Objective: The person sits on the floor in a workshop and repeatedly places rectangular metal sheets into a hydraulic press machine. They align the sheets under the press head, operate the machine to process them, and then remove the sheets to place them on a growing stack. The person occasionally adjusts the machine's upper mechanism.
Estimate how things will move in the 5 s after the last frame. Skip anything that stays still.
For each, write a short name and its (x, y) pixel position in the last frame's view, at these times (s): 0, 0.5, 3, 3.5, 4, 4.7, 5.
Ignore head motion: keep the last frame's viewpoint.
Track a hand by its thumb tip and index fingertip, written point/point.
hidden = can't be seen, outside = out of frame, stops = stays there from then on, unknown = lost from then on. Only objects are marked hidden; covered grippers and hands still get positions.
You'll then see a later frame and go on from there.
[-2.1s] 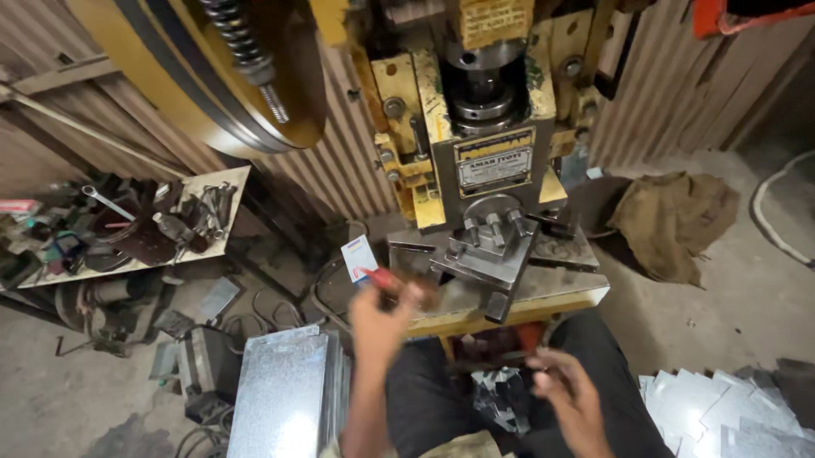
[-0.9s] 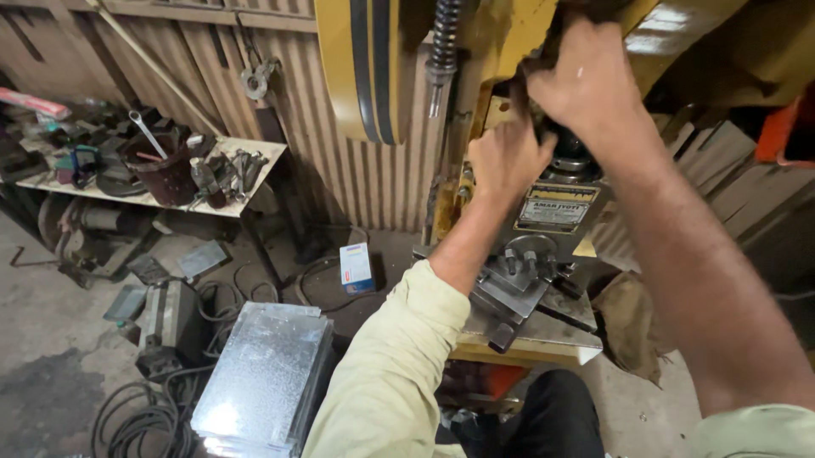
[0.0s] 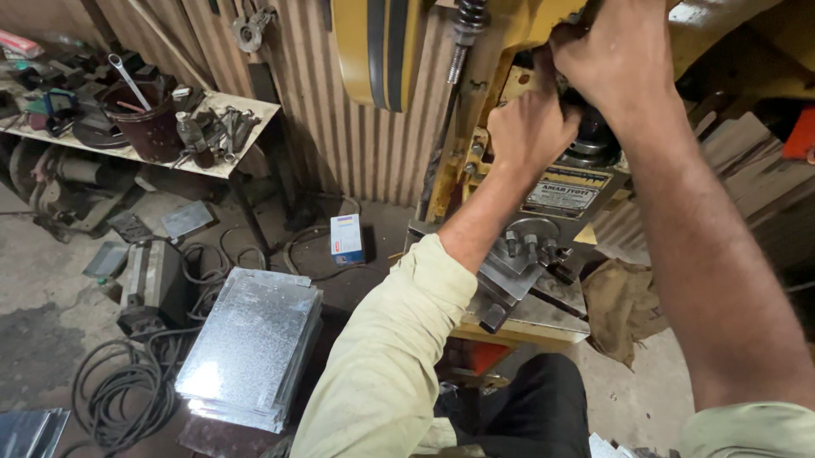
oil bottle with red cap: (568, 31) (565, 29) hidden hidden (719, 110) (448, 268) (432, 230)
left hand: (569, 104)/(530, 37) (574, 107)/(525, 41) (686, 145)/(669, 118) (687, 142)/(677, 110) (640, 210)/(633, 176) (454, 272)/(440, 264) (437, 235)/(433, 219)
right hand: (575, 33)/(581, 1) (568, 35)/(579, 20) unknown

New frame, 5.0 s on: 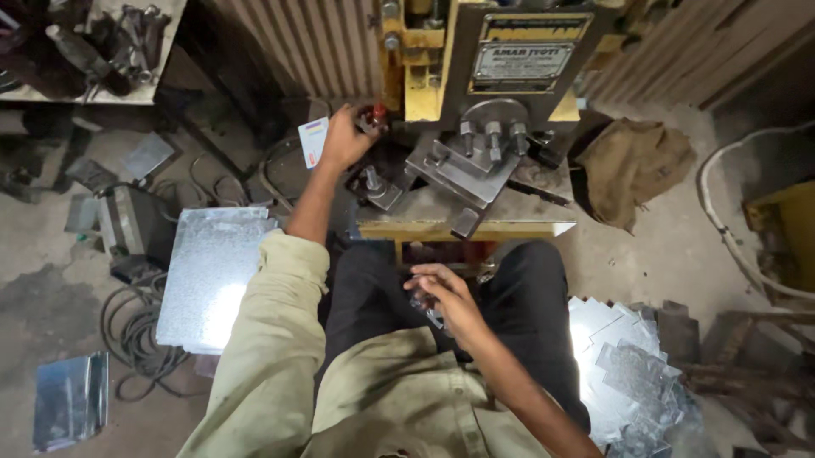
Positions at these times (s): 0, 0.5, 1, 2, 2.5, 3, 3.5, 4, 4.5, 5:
oil bottle with red cap: (374, 123) (388, 112) stops
galvanized metal sheet: (210, 282) (210, 282) (210, 282) (157, 296) (156, 308) (149, 299) (328, 262) (506, 261) (503, 223) (492, 252)
left hand: (380, 128)/(373, 109) (344, 149)/(318, 120) (281, 271)/(254, 248) (236, 287)/(231, 273) (237, 283)/(192, 272) (180, 274)/(115, 281) (330, 260)/(312, 277) (435, 254)/(421, 224) (447, 286)/(474, 251) (449, 290)/(461, 276)
right hand: (426, 280)/(417, 272) (420, 285)/(410, 278) (417, 281)/(408, 280) (425, 292)/(414, 292) (435, 295)/(423, 296) (444, 299)/(433, 300) (434, 328)/(430, 299) (491, 297)/(498, 280) (502, 244)/(504, 232) (527, 260)/(496, 249)

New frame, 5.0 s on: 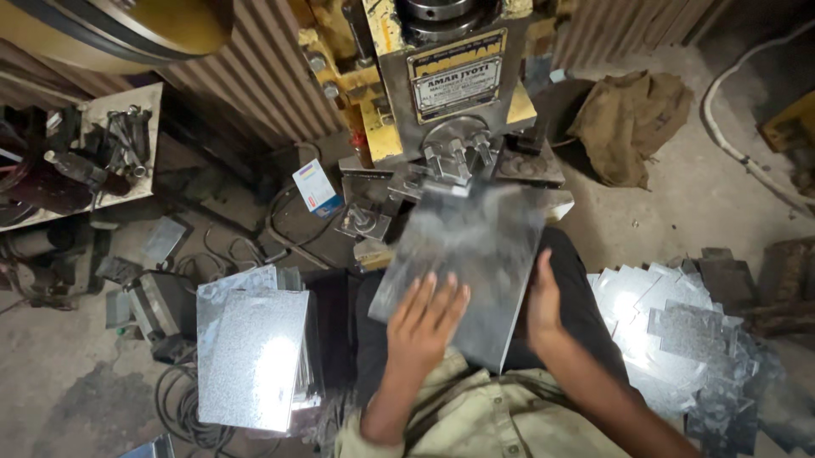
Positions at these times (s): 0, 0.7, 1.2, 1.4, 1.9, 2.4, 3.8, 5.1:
galvanized metal sheet: (463, 270) (455, 248) (455, 244) (453, 296) (460, 238) (467, 227) (552, 255) hidden
galvanized metal sheet: (253, 358) (253, 358) (253, 358) (253, 358) (253, 358) (253, 358) (239, 376) (350, 349)
left hand: (454, 307)/(462, 290) (454, 284)/(437, 263) (456, 276)/(441, 258) (437, 322)/(459, 314) (466, 374)/(469, 312) (452, 292)/(470, 268) (338, 312)/(309, 305) (313, 354)/(312, 349)
right hand: (531, 254)/(498, 249) (499, 246)/(500, 229) (518, 238)/(524, 206) (519, 267)/(518, 250) (490, 250)/(496, 232) (527, 233)/(500, 225) (594, 264)/(594, 256) (476, 352)/(473, 314)

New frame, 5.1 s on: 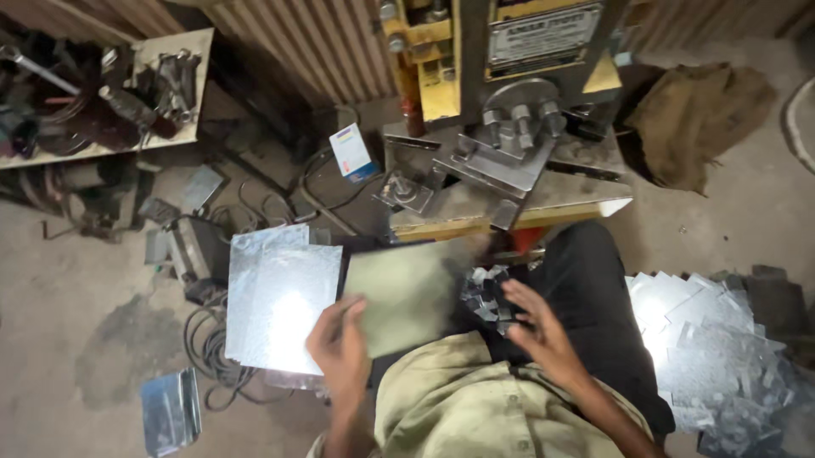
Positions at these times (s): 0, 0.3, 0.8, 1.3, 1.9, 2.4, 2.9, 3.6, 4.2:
galvanized metal sheet: (405, 298) (557, 262) (531, 216) (533, 262) (525, 216) (525, 215) (536, 270) (542, 206) (513, 255)
left hand: (359, 300)/(359, 296) (502, 238)/(474, 191) (507, 279)/(526, 238) (494, 304)/(508, 289) (508, 263)/(485, 236) (509, 252)/(485, 228) (423, 355)/(519, 359) (511, 263)/(537, 223) (487, 308)/(480, 288)
right hand: (516, 329)/(518, 291) (559, 298)/(567, 274) (546, 234)/(554, 216) (588, 261)/(553, 250) (561, 228)/(558, 216) (581, 218)/(570, 208) (565, 302)/(575, 297) (562, 217)/(571, 203) (547, 286)/(557, 262)

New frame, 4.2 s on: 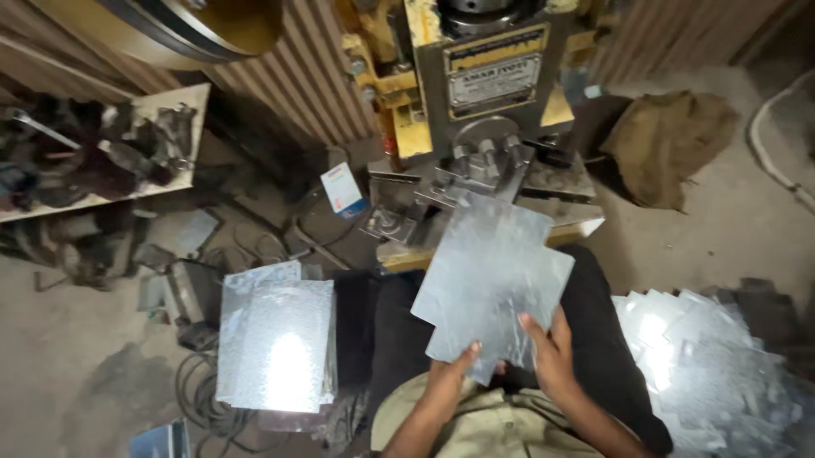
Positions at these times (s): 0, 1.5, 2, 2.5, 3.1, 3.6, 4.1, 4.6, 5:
galvanized metal sheet: (492, 285) (737, 406) hidden hidden hidden hidden hidden hidden hidden
galvanized metal sheet: (283, 346) (381, 322) (505, 248) (491, 255) (484, 249) (485, 241) (506, 274) (498, 228) (503, 274)
left hand: (473, 339)/(466, 321) (354, 338)/(349, 333) (474, 302)/(460, 255) (473, 303)/(486, 279) (486, 290)/(472, 266) (491, 278)/(471, 257) (472, 370)/(487, 317) (489, 282)/(503, 256) (474, 330)/(480, 309)
right hand: (526, 313)/(535, 288) (563, 335)/(556, 313) (521, 280)/(527, 258) (552, 268)/(523, 262) (530, 257)/(524, 245) (546, 243)/(553, 210) (531, 283)/(537, 270) (526, 231)/(530, 217) (533, 290)/(508, 283)

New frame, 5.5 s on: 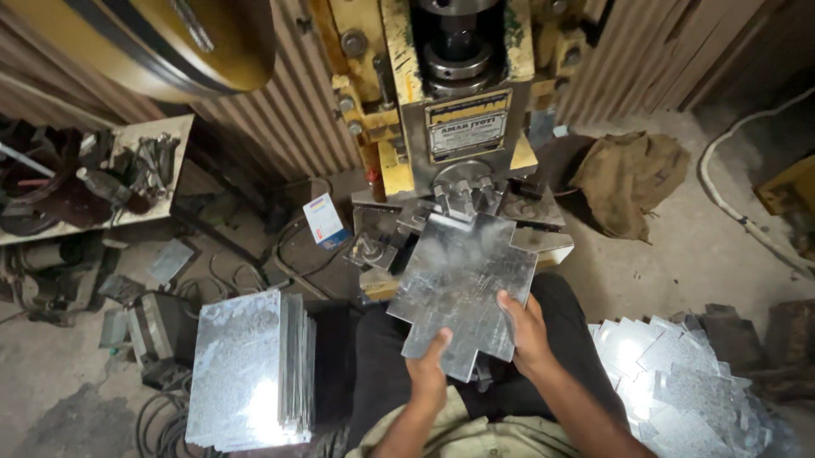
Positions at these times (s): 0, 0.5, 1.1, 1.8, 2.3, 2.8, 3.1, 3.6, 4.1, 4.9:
galvanized metal sheet: (463, 293) (469, 272) (476, 273) (475, 276) (612, 308) hidden hidden hidden hidden hidden
galvanized metal sheet: (236, 366) (236, 366) (236, 366) (236, 366) (236, 366) (233, 391) (234, 380) (253, 388) (445, 353) (476, 279)
left hand: (446, 337)/(439, 320) (442, 304)/(439, 293) (448, 304)/(444, 293) (449, 306)/(444, 296) (318, 358)/(286, 348) (269, 354)/(233, 353) (233, 358)/(191, 374) (318, 366)/(294, 344) (397, 360)/(392, 328) (459, 321)/(482, 290)
right hand: (504, 299)/(496, 287) (508, 271)/(500, 263) (512, 271)/(507, 267) (513, 271)/(509, 268) (645, 319)/(644, 311) (579, 326)/(578, 328) (487, 341)/(483, 341) (450, 370)/(448, 371) (495, 374)/(488, 359) (511, 282)/(500, 282)

